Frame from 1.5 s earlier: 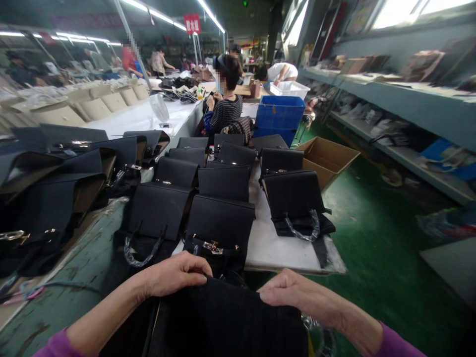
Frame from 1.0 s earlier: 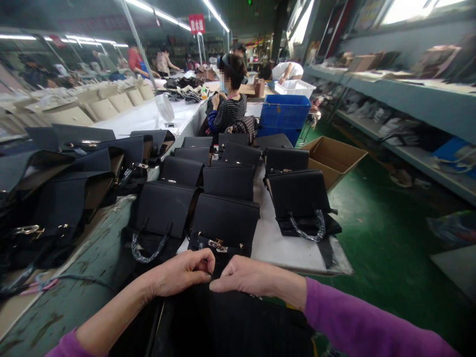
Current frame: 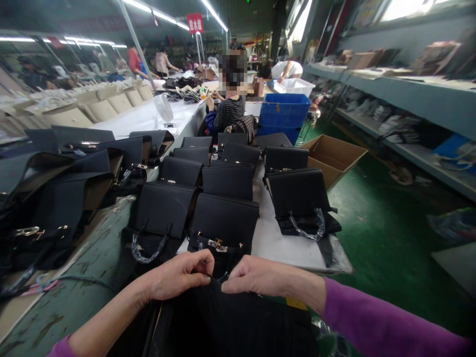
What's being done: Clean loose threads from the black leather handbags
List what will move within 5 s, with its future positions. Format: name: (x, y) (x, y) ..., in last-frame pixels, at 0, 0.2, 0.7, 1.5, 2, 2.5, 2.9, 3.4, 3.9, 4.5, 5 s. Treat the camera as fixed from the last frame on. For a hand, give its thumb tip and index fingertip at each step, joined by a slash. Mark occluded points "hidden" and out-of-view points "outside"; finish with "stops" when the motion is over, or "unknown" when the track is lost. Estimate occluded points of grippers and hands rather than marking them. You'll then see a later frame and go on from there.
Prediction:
black leather handbag with fabric lining: (232, 323) (231, 324) (229, 323) (225, 345) (226, 345) (229, 336) (230, 337) (219, 319) (213, 312) (217, 315) (237, 327)
left hand: (209, 282)/(207, 278) (207, 282)/(206, 278) (206, 284)/(203, 281) (202, 294)/(199, 293) (204, 295)/(199, 294) (207, 291)/(203, 290) (207, 290)/(205, 285) (197, 278)/(200, 280) (188, 289)/(194, 272) (168, 314)/(184, 277) outside/(155, 336)
right hand: (223, 290)/(247, 289) (215, 281)/(235, 283) (267, 310)/(242, 305) (228, 293)/(243, 304) (241, 298)/(249, 305) (261, 309)/(260, 322) (222, 312)/(229, 307) (215, 288)/(221, 292) (204, 273)/(213, 282) (186, 274)/(182, 277) (194, 263)/(193, 268)

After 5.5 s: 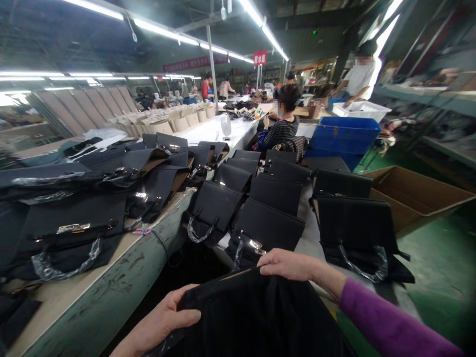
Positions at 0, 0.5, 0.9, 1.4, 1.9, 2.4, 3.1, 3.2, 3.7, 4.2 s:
black leather handbag with fabric lining: (257, 317) (254, 290) (253, 285) (258, 287) (262, 291) (268, 283) (272, 282) stops
left hand: (199, 315)/(210, 291) (210, 285)/(209, 278) (207, 280)/(208, 278) (214, 283)/(214, 291) (229, 275)/(230, 273) (240, 265)/(239, 273) (243, 260)/(241, 271) stops
right hand: (261, 271)/(265, 281) (253, 256)/(254, 268) (248, 254)/(251, 264) (250, 254)/(252, 263) (253, 266)/(247, 267) (269, 240)/(259, 253) (280, 247)/(277, 261) (280, 239)/(277, 261) (266, 268)/(254, 263) (271, 263)/(267, 268)

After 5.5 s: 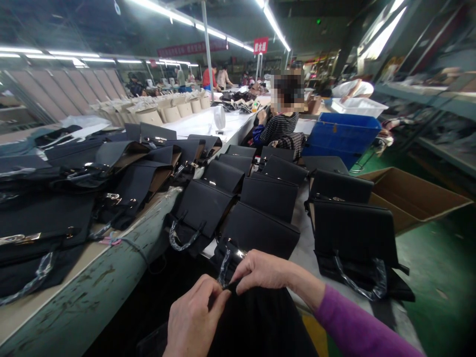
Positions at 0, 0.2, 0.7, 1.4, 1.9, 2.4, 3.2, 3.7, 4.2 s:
black leather handbag with fabric lining: (254, 324) (255, 325) (251, 328) (226, 335) (219, 337) (223, 341) (231, 333) (222, 337) (214, 341)
left hand: (224, 291)/(218, 302) (223, 290)/(217, 304) (219, 291)/(214, 304) (175, 328)/(175, 319) (168, 331)/(164, 332) (174, 330)/(171, 332) (218, 297)/(218, 306) (204, 301)/(194, 322) (160, 325)/(158, 343)
right hand: (237, 296)/(229, 289) (236, 294)/(230, 289) (232, 296)/(226, 295) (231, 290)/(233, 295) (228, 289)/(226, 296) (226, 295)/(225, 297) (231, 297)/(228, 294) (229, 296)/(226, 296) (225, 292)/(226, 295)

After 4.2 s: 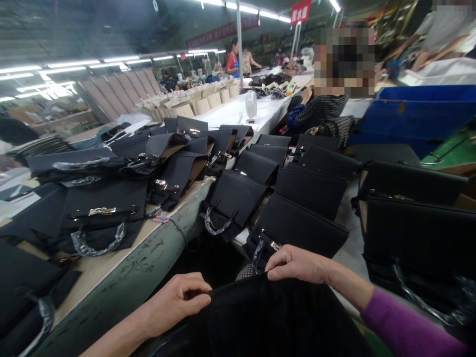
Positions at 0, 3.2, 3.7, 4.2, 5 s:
black leather handbag with fabric lining: (260, 321) outside outside (259, 319) (283, 312)
left hand: (212, 296)/(210, 310) outside unknown

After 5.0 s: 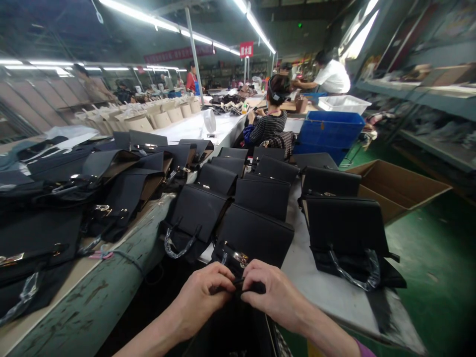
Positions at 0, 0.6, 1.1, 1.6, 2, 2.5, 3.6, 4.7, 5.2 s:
black leather handbag with fabric lining: (234, 329) (231, 334) (230, 331) (231, 329) (233, 325) (246, 323) (236, 332) (223, 329) (222, 334)
left hand: (229, 296)/(237, 298) (227, 298)/(228, 302) (226, 293)/(227, 290) (226, 288)/(224, 293) (232, 289)/(232, 289) (241, 287)/(236, 289) (239, 290)/(232, 293) (206, 297)/(210, 289) (205, 326)/(203, 301)
right hand: (246, 295)/(245, 296) (241, 294)/(239, 298) (243, 286)/(241, 291) (244, 284)/(243, 288) (244, 286)/(246, 284) (257, 290)/(253, 282) (238, 303)/(236, 286) (229, 288)/(232, 284) (231, 287)/(234, 283)

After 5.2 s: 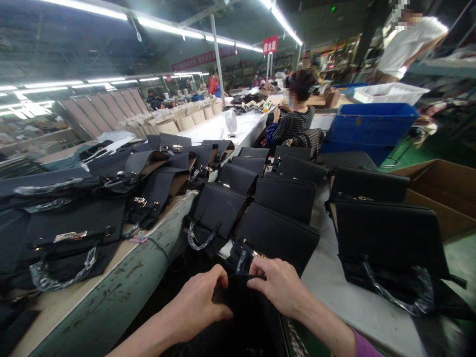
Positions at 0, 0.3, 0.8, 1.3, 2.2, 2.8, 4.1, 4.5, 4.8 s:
black leather handbag with fabric lining: (242, 325) (238, 325) (233, 318) (232, 324) (246, 322) (243, 317) (242, 321) (233, 329) (229, 338)
left hand: (226, 314)/(225, 291) (206, 354)/(208, 319) (201, 342)/(204, 313) (201, 345)/(203, 315) (230, 289)/(228, 294) (228, 282)/(224, 291) (225, 285)/(224, 292) (221, 297)/(221, 290) outside/(181, 354)
right hand: (250, 283)/(254, 279) (247, 285)/(242, 278) (234, 278)/(232, 282) (233, 286)/(233, 290) (246, 288)/(237, 276) (240, 280)/(238, 281) (242, 286)/(240, 289) (232, 289)/(226, 291) (232, 287)/(230, 292)

